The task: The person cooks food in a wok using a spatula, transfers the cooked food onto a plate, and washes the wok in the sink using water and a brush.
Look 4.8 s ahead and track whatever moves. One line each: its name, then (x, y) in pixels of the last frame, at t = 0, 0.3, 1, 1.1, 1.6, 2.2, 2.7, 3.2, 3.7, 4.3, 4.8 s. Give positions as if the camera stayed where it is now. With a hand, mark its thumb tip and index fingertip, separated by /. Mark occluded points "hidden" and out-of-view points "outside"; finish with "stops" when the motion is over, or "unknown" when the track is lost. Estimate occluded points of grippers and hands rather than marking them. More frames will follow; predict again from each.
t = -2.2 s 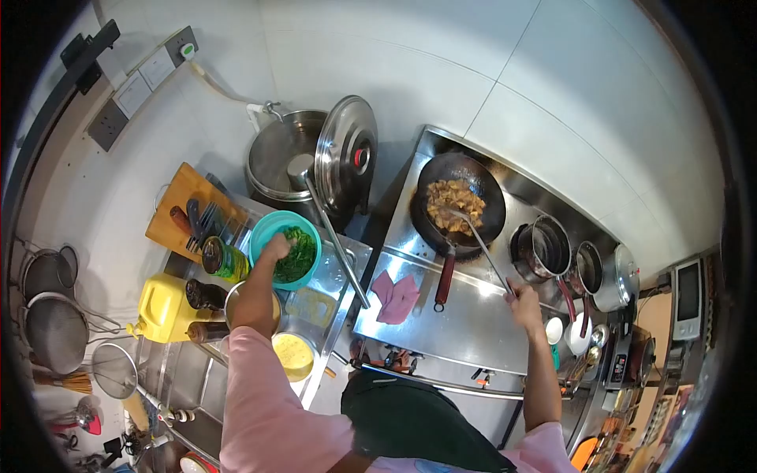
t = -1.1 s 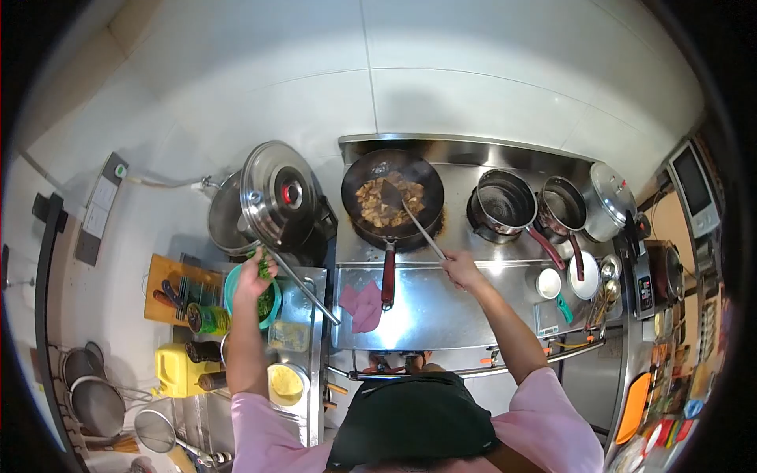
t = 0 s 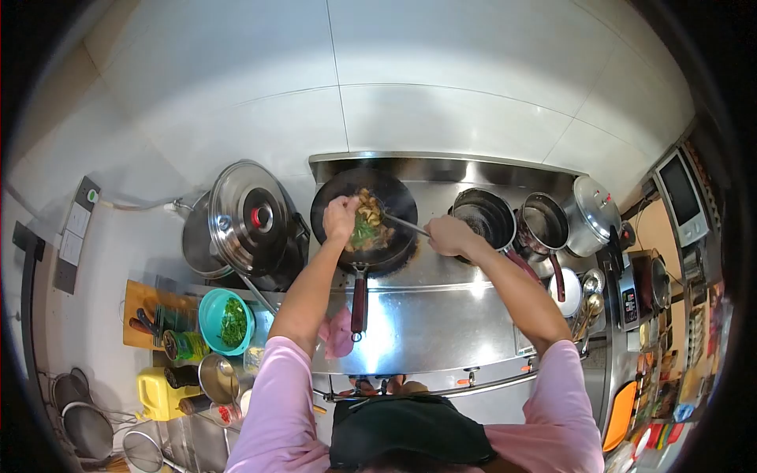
long metal spatula: (407, 225) (426, 221) (419, 240) (422, 231) (372, 222) (406, 276) (394, 279) (399, 269) (381, 232) (399, 257) (389, 273)
long-handled steel ladle: (252, 287) (252, 287) (252, 287) (252, 287) (252, 287) (252, 287) (252, 287) (252, 287) (252, 287) (251, 294) (219, 272)
left hand: (355, 199)/(351, 204) (366, 184)/(356, 182) (334, 198)/(338, 196) (330, 198)/(333, 190) (355, 287)/(356, 291) (376, 327)/(370, 338) (372, 314)/(365, 328) (371, 309)/(364, 318) (371, 306)/(369, 311) (294, 336)/(277, 329) (231, 280)/(236, 285)
right hand: (435, 240)/(433, 236) (458, 225)/(464, 223) (450, 237)/(460, 240) (453, 229)/(462, 231) (407, 240)/(405, 230) (455, 318)/(448, 304) (445, 310)/(441, 299) (448, 304)/(439, 291) (415, 266)/(413, 254) (422, 297)/(423, 285) (413, 316)/(414, 301)

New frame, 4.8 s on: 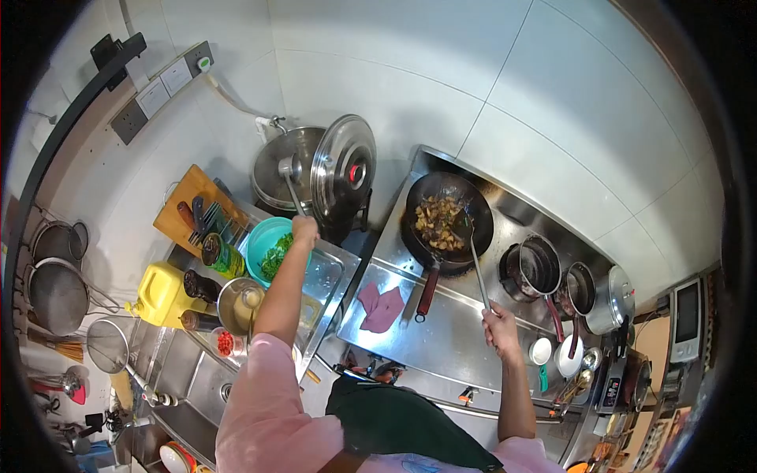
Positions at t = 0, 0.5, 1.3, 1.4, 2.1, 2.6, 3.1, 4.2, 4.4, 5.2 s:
long metal spatula: (478, 271) (481, 260) (476, 243) (475, 242) (471, 249) (503, 274) (481, 253) (493, 241) (508, 236) (496, 205)
long-handled steel ladle: (297, 203) (267, 194) (412, 231) (423, 228) (389, 223) (293, 198) (308, 219) (320, 248) stops
left hand: (311, 216)/(314, 223) (270, 228)/(273, 231) (396, 284)/(397, 281) (407, 282)/(408, 282) (367, 289)/(377, 281) (303, 249)/(308, 242) (331, 254)/(327, 254) (367, 297)/(355, 277) (405, 302)/(400, 288) (393, 304)/(401, 310)
right hand: (485, 313)/(485, 302) (484, 302)/(483, 296) (481, 261)/(481, 266) (481, 259)/(479, 263) (487, 275)/(476, 270) (531, 316)/(524, 301) (500, 280)/(497, 275) (530, 251)/(528, 249) (538, 233)/(535, 229) (525, 230)/(523, 226)

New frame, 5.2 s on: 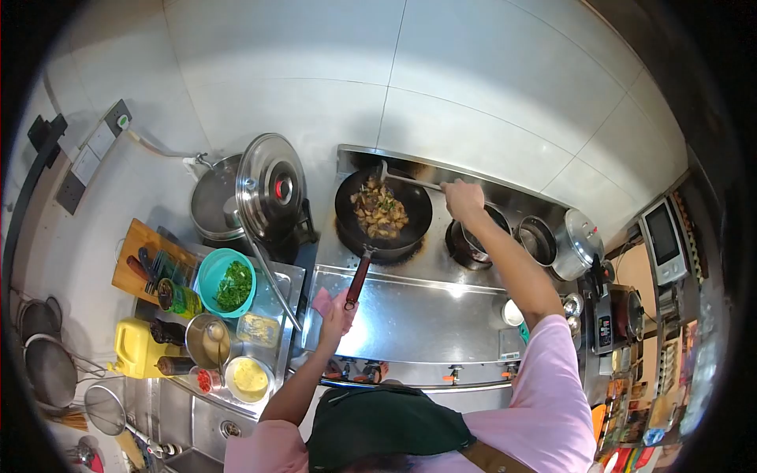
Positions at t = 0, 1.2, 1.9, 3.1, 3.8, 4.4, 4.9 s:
long metal spatula: (414, 182) (401, 226) (406, 243) (406, 235) (419, 237) (434, 247) (430, 226)
left hand: (341, 304)/(351, 308) (363, 381)/(362, 380) (363, 380)/(363, 380) (365, 365)/(365, 363) (380, 290)/(376, 293) stops
right hand: (451, 199)/(448, 196) (426, 254)/(423, 238) (432, 276)/(431, 263) (437, 266)/(432, 251) (447, 275)/(442, 265) (473, 263)/(472, 262) (466, 214)/(466, 216)

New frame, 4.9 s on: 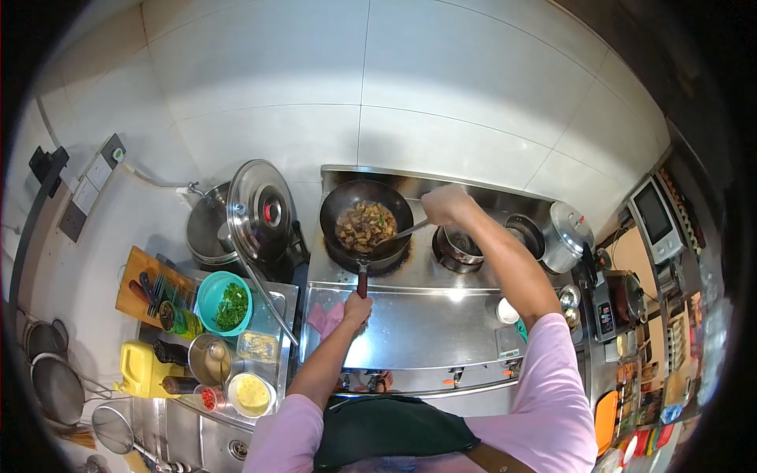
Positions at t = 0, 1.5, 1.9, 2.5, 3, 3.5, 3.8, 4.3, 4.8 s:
long metal spatula: (406, 232) (412, 204) (378, 229) (393, 224) (391, 227) (404, 228) (401, 243) (401, 234) (400, 254)
right hand: (439, 217)/(440, 218) (436, 205)/(438, 203) (414, 243)/(405, 231) (429, 246)/(422, 241) (424, 240)/(419, 235) (445, 239)/(439, 233) (438, 246)/(436, 245) (431, 256)/(424, 248) (433, 282)/(423, 269)

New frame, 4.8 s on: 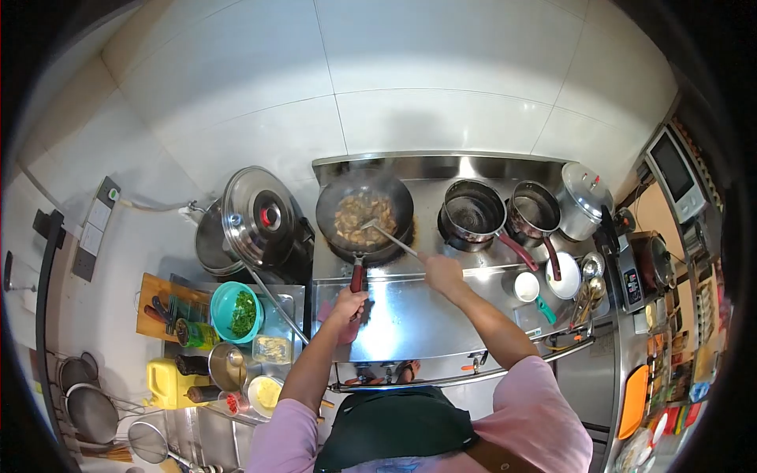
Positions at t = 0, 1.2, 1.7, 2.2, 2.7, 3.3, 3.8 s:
long metal spatula: (397, 242) (387, 256) (387, 256) (387, 256) (387, 256) (391, 249) hidden
left hand: (369, 292)/(362, 296) (380, 382)/(380, 380) (379, 385)/(379, 381) (380, 384)/(378, 380) (378, 378)/(378, 372) (403, 263)/(409, 273) (410, 265)/(415, 266)
right hand: (431, 270)/(420, 257) (456, 421)/(458, 416) (465, 456)/(461, 455) (503, 471)/(499, 469) outside (542, 448)/(538, 448) (555, 436)/(551, 440)

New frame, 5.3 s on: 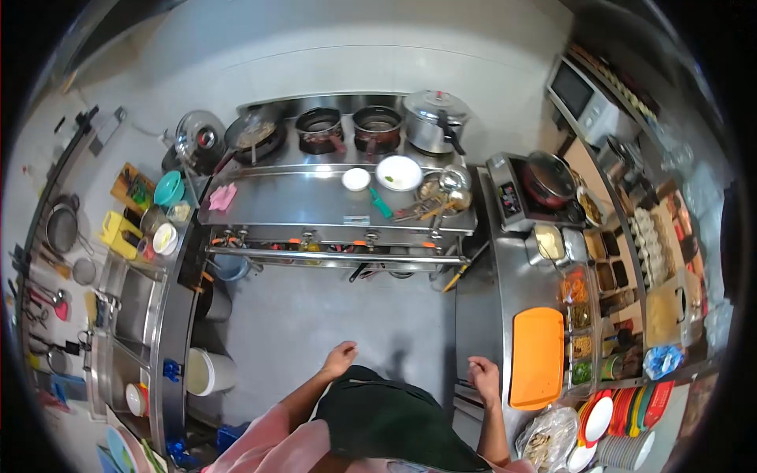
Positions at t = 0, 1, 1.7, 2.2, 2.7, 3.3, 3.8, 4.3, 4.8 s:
left hand: (356, 352)/(354, 348) (269, 325)/(272, 334) (241, 338)/(244, 343) (223, 247)/(223, 246) (224, 250)/(224, 245) (221, 250)/(221, 249) (218, 252)/(217, 251) (211, 252)/(210, 251) (219, 249)/(220, 245)
right hand: (474, 363)/(470, 360) (310, 323)/(314, 325) (295, 349)/(298, 353) (282, 272)/(282, 269) (275, 256)/(280, 249) (286, 239)/(290, 234) (279, 234)/(281, 229) (289, 223)/(291, 219) (281, 226)/(283, 222)

